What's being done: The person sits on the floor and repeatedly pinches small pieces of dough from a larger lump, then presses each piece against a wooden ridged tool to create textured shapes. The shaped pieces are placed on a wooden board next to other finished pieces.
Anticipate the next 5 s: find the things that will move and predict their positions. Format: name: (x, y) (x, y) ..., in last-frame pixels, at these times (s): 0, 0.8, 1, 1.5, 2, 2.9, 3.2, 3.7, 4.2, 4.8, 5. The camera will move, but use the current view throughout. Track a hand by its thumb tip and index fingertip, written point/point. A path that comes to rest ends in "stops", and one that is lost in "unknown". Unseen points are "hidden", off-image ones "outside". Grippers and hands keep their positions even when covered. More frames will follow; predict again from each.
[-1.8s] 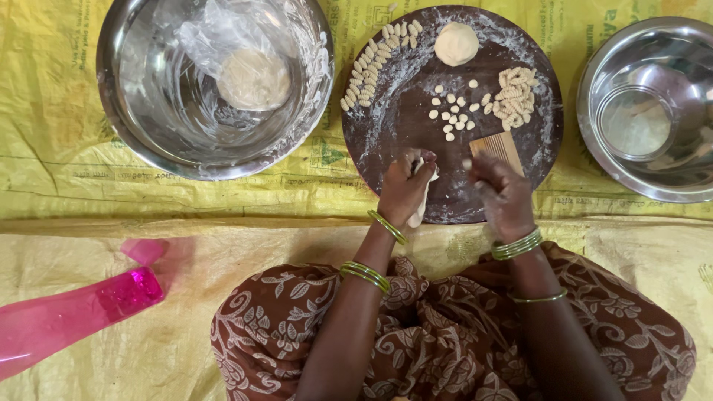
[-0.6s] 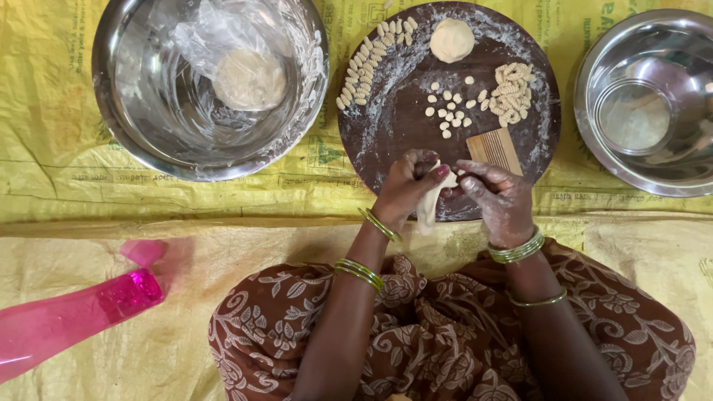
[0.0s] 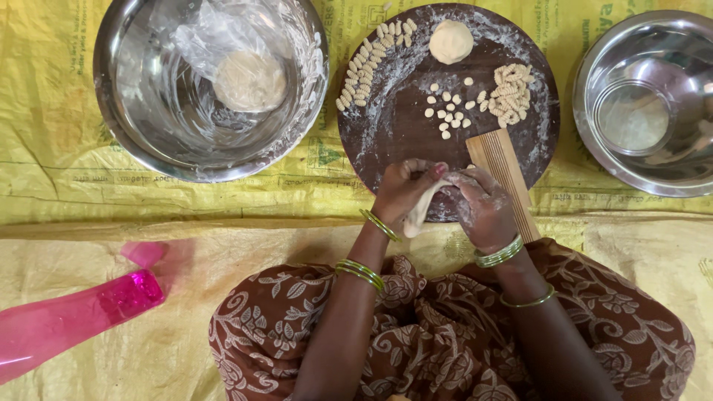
small dough piece: hidden hidden (489, 174) (495, 169) (533, 160) (508, 161) (506, 167) (506, 170) (494, 169) (512, 161) (502, 163)
right hand: (451, 185)/(450, 175) (477, 178)/(475, 170) (495, 170)/(493, 168) (501, 169)/(500, 154) (538, 157)/(525, 163) (515, 162)/(515, 150) (508, 166)/(513, 160) (503, 168)/(503, 150) (503, 160)/(494, 156) (517, 156)/(506, 152) (508, 164)/(503, 152)

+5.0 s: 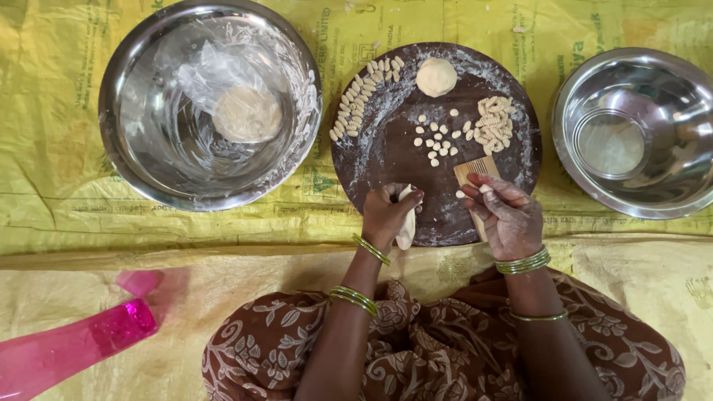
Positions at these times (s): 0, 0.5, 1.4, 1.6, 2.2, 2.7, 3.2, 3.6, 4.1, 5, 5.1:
elongated dough lump: (408, 221) (406, 214) (393, 194) (399, 195) (421, 224) (411, 223) (408, 222) (417, 218) (403, 211) (408, 209) (409, 213)
small dough piece: (460, 194) (460, 194) (460, 194) (459, 195) (475, 149) stops
small dough piece: (486, 189) (497, 186) (479, 169) hidden hidden hidden hidden hidden hidden hidden hidden
small dough piece: hidden hidden hidden hidden hidden hidden hidden hidden (447, 202) (487, 180) (472, 188)
left hand: (421, 193)/(417, 193) (414, 187)/(411, 187) (405, 191)/(392, 185) (411, 191)/(395, 188) (424, 195)/(420, 182) (431, 200)/(429, 202) (422, 190)/(423, 196) (430, 198)/(427, 205) (399, 193)/(403, 192) (401, 199)/(407, 192) (402, 200)/(409, 187)
right hand: (491, 191)/(486, 179) (505, 186)/(496, 178) (478, 162)/(480, 154) (471, 197)/(459, 188) (443, 197)/(437, 186) (437, 199)/(440, 192) (427, 196)/(434, 196) (438, 219)/(436, 220) (461, 203)/(456, 197) (493, 176)/(485, 175) (478, 184)/(473, 178)

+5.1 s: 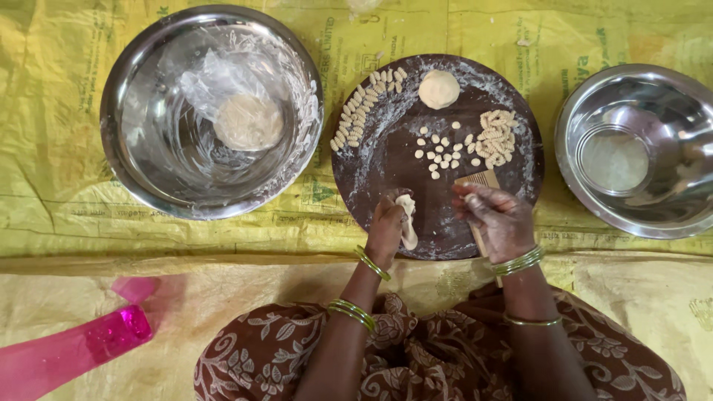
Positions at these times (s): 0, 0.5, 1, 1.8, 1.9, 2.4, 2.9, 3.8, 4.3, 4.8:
elongated dough lump: (408, 221) (410, 227) (411, 227) (416, 220) (417, 221) (423, 228) (440, 225) (419, 203) (403, 221) (403, 227)
small dough piece: (470, 198) (460, 202) (447, 205) (495, 191) (487, 188) (448, 176) stops
small dough piece: hidden hidden hidden hidden hidden hidden hidden (465, 221) (479, 219) (495, 230)
left hand: (401, 207)/(408, 195) (407, 205)/(413, 195) (407, 206)/(414, 195) (418, 205)/(416, 200) (423, 203)/(420, 194) (435, 212)/(430, 209) (443, 220)/(441, 216) (418, 195)/(415, 192) (400, 216)/(396, 208) (400, 224)/(392, 219)
right hand: (476, 195)/(471, 189) (465, 200)/(460, 194) (459, 208)/(450, 194) (496, 195)/(497, 184) (501, 187)/(502, 171) (439, 212)/(441, 200) (468, 186)/(460, 187) (466, 218)/(470, 217) (477, 220)/(478, 213) (495, 225)/(483, 225)

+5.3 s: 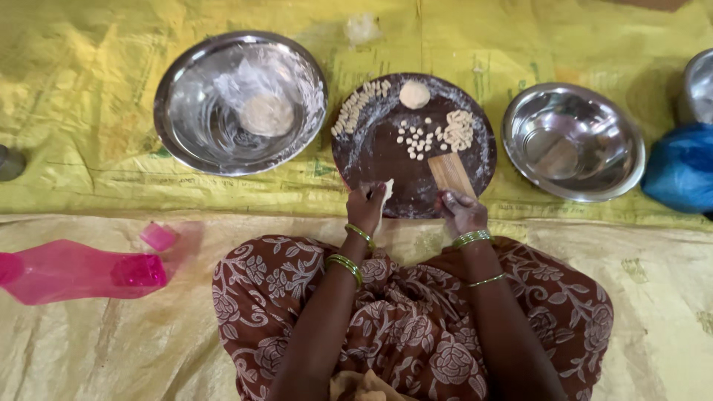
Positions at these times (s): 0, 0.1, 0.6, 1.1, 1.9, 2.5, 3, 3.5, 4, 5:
elongated dough lump: (387, 193) (387, 192) (393, 189) (394, 196) (395, 213) (395, 210) (400, 210) (367, 198) (371, 200) (374, 200)
small dough piece: (447, 196) (444, 198) (431, 194) (438, 178) hidden hidden hidden hidden hidden hidden
small dough piece: hidden hidden hidden hidden hidden hidden hidden (458, 177) (440, 185) (428, 183)
left hand: (384, 185)/(378, 186) (383, 184)/(379, 184) (390, 176)/(389, 178) (392, 178)/(394, 183) (410, 195)/(407, 197) (405, 193)/(407, 195) (407, 194)/(408, 192) (362, 176)/(367, 174) (371, 173)/(377, 177) (376, 173)/(383, 180)
right hand: (448, 195)/(445, 191) (446, 196)/(442, 191) (432, 193)/(430, 189) (437, 174)/(439, 161) (414, 195)/(420, 192) (417, 198)/(416, 189) (441, 189)/(434, 195) (461, 177)/(463, 172) (444, 179)/(441, 177) (430, 183)/(429, 179)

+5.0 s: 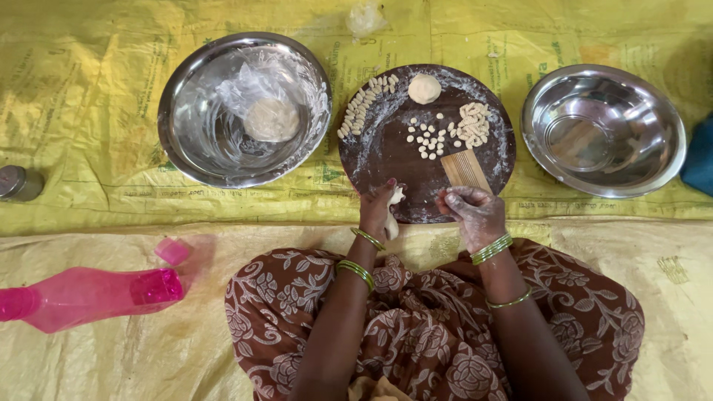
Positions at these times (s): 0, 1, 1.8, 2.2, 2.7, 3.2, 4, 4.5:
elongated dough lump: (393, 209) (408, 219) (410, 226) (405, 222) (398, 218) (393, 209) (401, 206) (406, 199)
small dough piece: (449, 193) (438, 168) stops
small dough piece: hidden hidden hidden (457, 197) (458, 198) (448, 202) (452, 194) (448, 185)
left hand: (394, 182)/(402, 188) (418, 196)/(416, 202) (426, 204)/(423, 208) (416, 198)/(415, 203) (401, 191)/(401, 196) (396, 200)/(391, 190) (404, 197)/(401, 187) (409, 185)/(407, 180)
right hand: (451, 192)/(450, 188) (423, 211)/(424, 194) (434, 203)/(439, 199) (460, 195)/(460, 193) (454, 197)/(455, 188) (448, 198)/(443, 195) (449, 194)/(443, 197) (444, 186)/(444, 182)

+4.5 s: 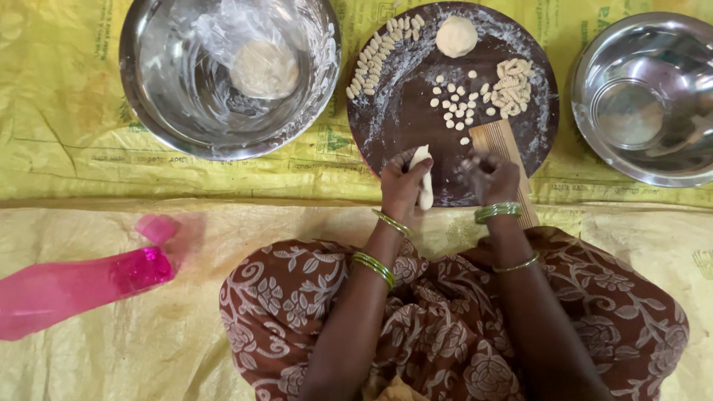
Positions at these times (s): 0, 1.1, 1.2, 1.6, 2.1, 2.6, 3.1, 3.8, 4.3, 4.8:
elongated dough lump: (423, 177) (433, 192) (435, 192) (436, 199) (429, 193) stops
left hand: (429, 161)/(426, 154) (451, 175)/(449, 171) (454, 177)/(451, 172) (460, 184)/(457, 179) (446, 172)/(444, 169) stops
right hand: (470, 163)/(469, 159) (458, 179)/(462, 170) (462, 177)/(465, 169) (477, 169)/(480, 162) (484, 170)/(489, 156) (487, 168)/(481, 162) stops

